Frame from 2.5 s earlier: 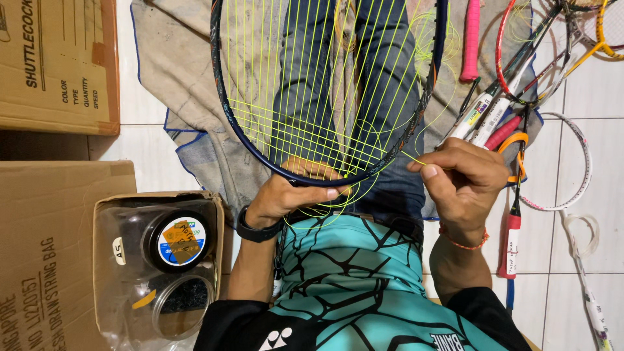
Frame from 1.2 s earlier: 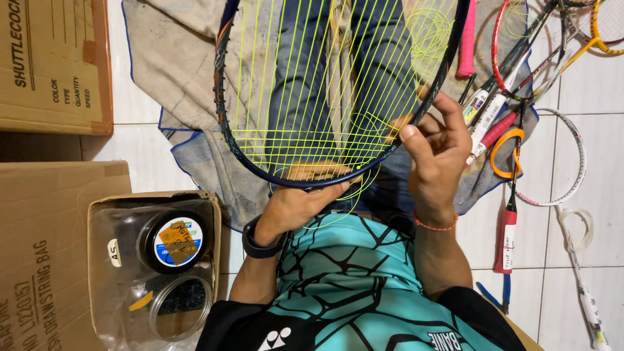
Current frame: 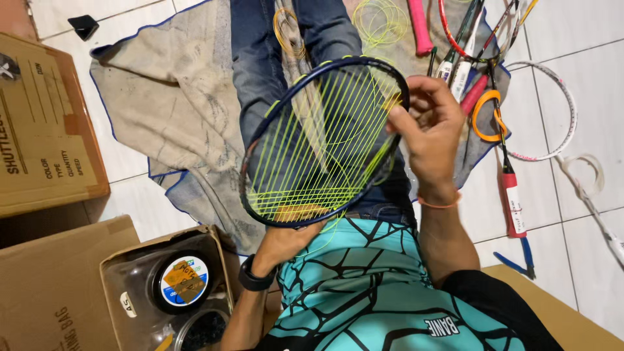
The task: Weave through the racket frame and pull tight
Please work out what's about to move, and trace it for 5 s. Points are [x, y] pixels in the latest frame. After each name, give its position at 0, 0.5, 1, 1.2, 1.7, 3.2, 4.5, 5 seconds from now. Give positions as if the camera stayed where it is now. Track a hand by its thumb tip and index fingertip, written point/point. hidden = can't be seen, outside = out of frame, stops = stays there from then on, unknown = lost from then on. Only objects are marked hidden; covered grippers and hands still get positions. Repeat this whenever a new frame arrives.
dark blue badminton racket: [325, 141] [354, 150] [355, 148] [358, 147] [351, 147] [339, 152] [322, 156] [296, 169]
neon yellow racket string: [386, 109] [411, 131] [399, 119] [398, 114] [383, 106] [341, 110] [310, 124] [278, 161]
left hand: [324, 222]/[328, 211] [337, 115]/[338, 74] [331, 108]/[348, 81] [333, 108]/[348, 81] [329, 109]/[342, 83] [319, 115]/[326, 91] [295, 133]/[300, 117] [262, 163]/[269, 159]
right hand: [393, 108]/[405, 86] [422, 137]/[428, 107] [405, 118]/[417, 97] [404, 113]/[418, 92] [390, 99]/[402, 79] [343, 109]/[349, 66] [322, 122]/[287, 78] [299, 136]/[290, 121]

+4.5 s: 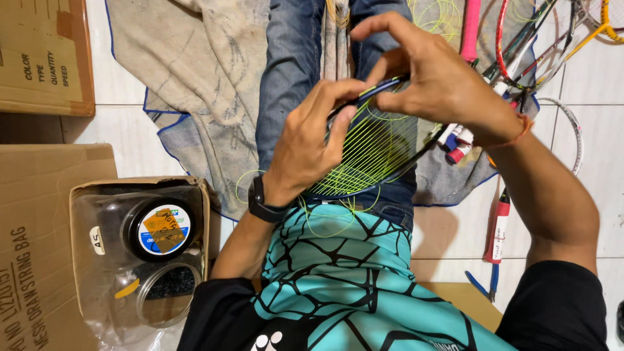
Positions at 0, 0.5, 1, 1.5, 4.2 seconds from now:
dark blue badminton racket: [369, 141] [336, 147] [350, 135] [351, 134] [335, 41]
neon yellow racket string: [367, 103] [319, 133] [297, 155] [291, 154] [387, 48]
left hand: [350, 108]/[361, 92] [302, 131]/[309, 128] [289, 152]/[289, 139] [285, 153]/[288, 139] [332, 171]/[344, 151]
right hand: [376, 104]/[357, 45] [349, 112]/[346, 93] [310, 153]/[317, 157] [304, 149]/[310, 151] [506, 104]/[506, 100]

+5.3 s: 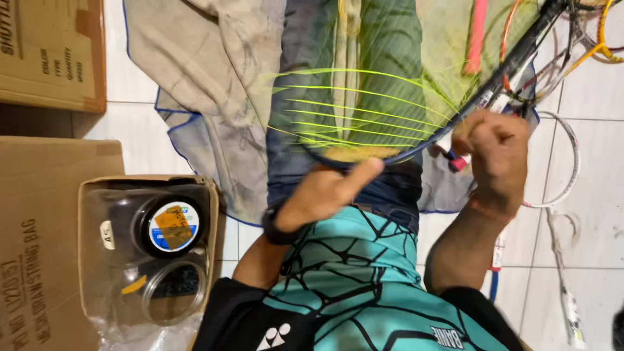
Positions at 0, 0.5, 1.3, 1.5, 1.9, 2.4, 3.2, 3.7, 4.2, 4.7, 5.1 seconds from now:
dark blue badminton racket: [390, 59] [224, 24] [371, 43] [332, 45] [327, 55] [337, 59] [352, 60] [378, 108] [385, 136] [390, 148] [413, 146]
neon yellow racket string: [434, 96] [388, 62] [409, 176] [407, 155] [418, 139] [421, 138] [405, 109] [462, 101] [468, 110] [459, 139] [457, 125]
left hand: [357, 167]/[371, 150] [297, 122]/[286, 147] [367, 158]/[375, 157] [348, 162]/[361, 154] [336, 179]/[347, 171] [340, 183]/[351, 178] [347, 178]/[357, 172] [331, 194]/[342, 191] [349, 204]/[354, 206] [359, 128]/[347, 66] [395, 99]/[452, 71]
right hand: [490, 106]/[479, 134] [485, 110]/[492, 131] [356, 177]/[356, 178] [427, 147]/[412, 146] [426, 149]/[416, 143] [429, 139]/[414, 136] [410, 115]/[433, 85] [462, 98]/[496, 83] [469, 116]/[504, 100] [464, 145]/[481, 123] [466, 122]/[488, 114]

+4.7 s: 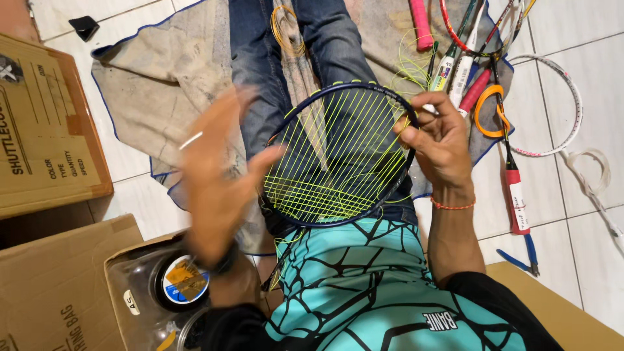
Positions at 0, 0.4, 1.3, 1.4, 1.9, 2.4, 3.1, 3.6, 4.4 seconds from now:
dark blue badminton racket: [338, 154] [351, 148] [338, 150] [338, 150] [338, 152] [332, 152] [324, 153] [308, 155] [308, 153]
neon yellow racket string: [400, 125] [393, 113] [372, 102] [372, 102] [357, 105] [334, 108] [311, 116] [286, 125] [268, 160]
left hand: [281, 154]/[250, 104] [314, 114]/[344, 76] [318, 110]/[335, 82] [318, 111]/[334, 83] [317, 112]/[330, 86] [312, 110]/[322, 87] [295, 126]/[298, 112] [271, 140]/[276, 135] [250, 163]/[256, 165]
right hand: [405, 130]/[415, 103] [400, 108]/[417, 93] [376, 96]/[391, 75] [376, 99]/[391, 75] [360, 105]/[367, 74] [339, 100]/[343, 64] [321, 112]/[296, 67] [319, 113]/[286, 57] [276, 154]/[281, 151]

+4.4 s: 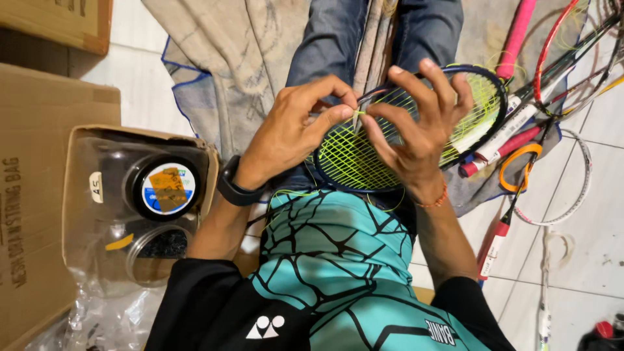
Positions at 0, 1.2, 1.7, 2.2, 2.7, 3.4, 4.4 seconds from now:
dark blue badminton racket: [409, 128] [404, 128] [408, 132] [433, 58] outside outside outside
neon yellow racket string: [359, 113] [342, 123] [325, 113] [464, 78] [441, 27] [416, 56] [425, 41]
left hand: [354, 107]/[351, 112] [335, 119]/[342, 106] [312, 105]/[320, 104] [361, 148]/[379, 165] [303, 99]/[302, 127] [285, 98]/[309, 86] [324, 107]/[329, 105]
right hand: [361, 110]/[369, 110] [358, 123]/[360, 128] [329, 129]/[350, 105] [569, 211]/[577, 200] [547, 127]/[549, 140] [538, 119]/[537, 124] [538, 116]/[539, 134]

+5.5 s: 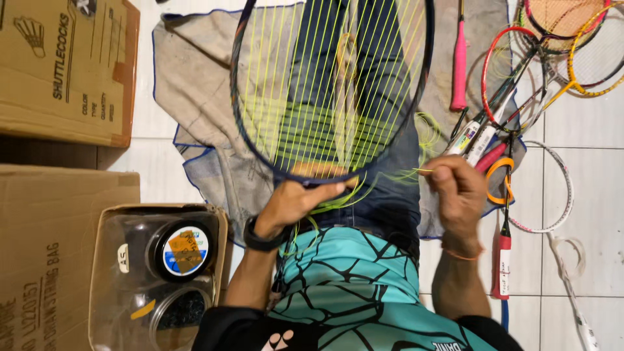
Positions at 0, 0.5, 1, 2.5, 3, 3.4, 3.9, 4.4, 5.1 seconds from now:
dark blue badminton racket: [331, 73] [317, 82] [322, 85] [348, 100] [367, 125] [377, 149] [391, 167] [403, 163] [403, 163]
neon yellow racket string: [409, 173] [409, 154] [409, 155] [393, 144] [429, 124] [442, 139] [448, 170] [445, 148] [441, 137]
left hand: [344, 189]/[349, 181] [330, 200]/[342, 195] [332, 201]/[344, 199] [347, 203]/[358, 199] [344, 215]/[347, 217] [359, 222]/[353, 226] [349, 188]/[350, 137] [403, 126]/[419, 106] [400, 123]/[414, 104]
right hand: [433, 166]/[419, 168] [419, 154]/[419, 159] [419, 154]/[418, 156] [411, 153]/[412, 124] [432, 127]/[450, 107] [450, 141]/[465, 123] [454, 171]/[464, 148] [450, 149]/[463, 137] [445, 137]/[464, 128]

